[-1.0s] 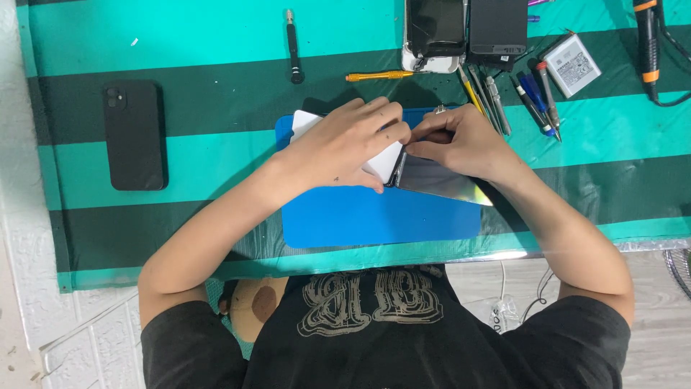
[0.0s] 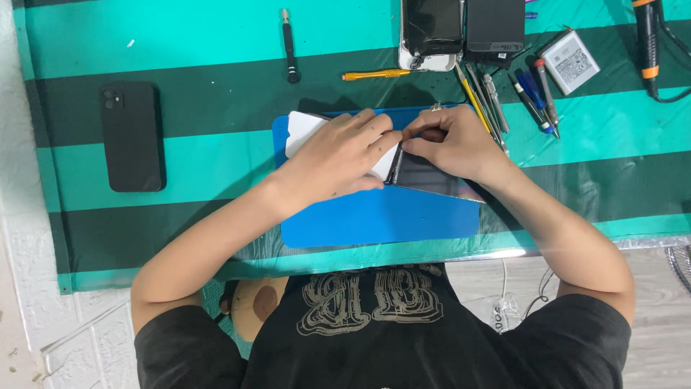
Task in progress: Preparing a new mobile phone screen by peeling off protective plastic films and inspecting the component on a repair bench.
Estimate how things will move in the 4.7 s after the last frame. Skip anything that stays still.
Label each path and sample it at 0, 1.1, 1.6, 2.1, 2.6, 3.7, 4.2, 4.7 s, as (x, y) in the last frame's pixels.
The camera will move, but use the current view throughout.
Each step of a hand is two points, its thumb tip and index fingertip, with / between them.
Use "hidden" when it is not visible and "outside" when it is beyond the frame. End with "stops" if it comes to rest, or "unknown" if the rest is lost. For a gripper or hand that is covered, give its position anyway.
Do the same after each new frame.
left hand: (377, 184)/(393, 142) (380, 183)/(400, 140) (384, 180)/(399, 145) (391, 156)/(397, 139) (396, 152)/(400, 140) (399, 149)/(401, 139) (384, 193)/(401, 123) (370, 183)/(381, 129)
right hand: (404, 143)/(398, 141) (411, 144)/(399, 142) (406, 146)/(402, 144) (404, 142)/(400, 144) (405, 139)/(399, 142) (407, 137)/(403, 145) (464, 109)/(456, 110) (488, 129)/(503, 118)

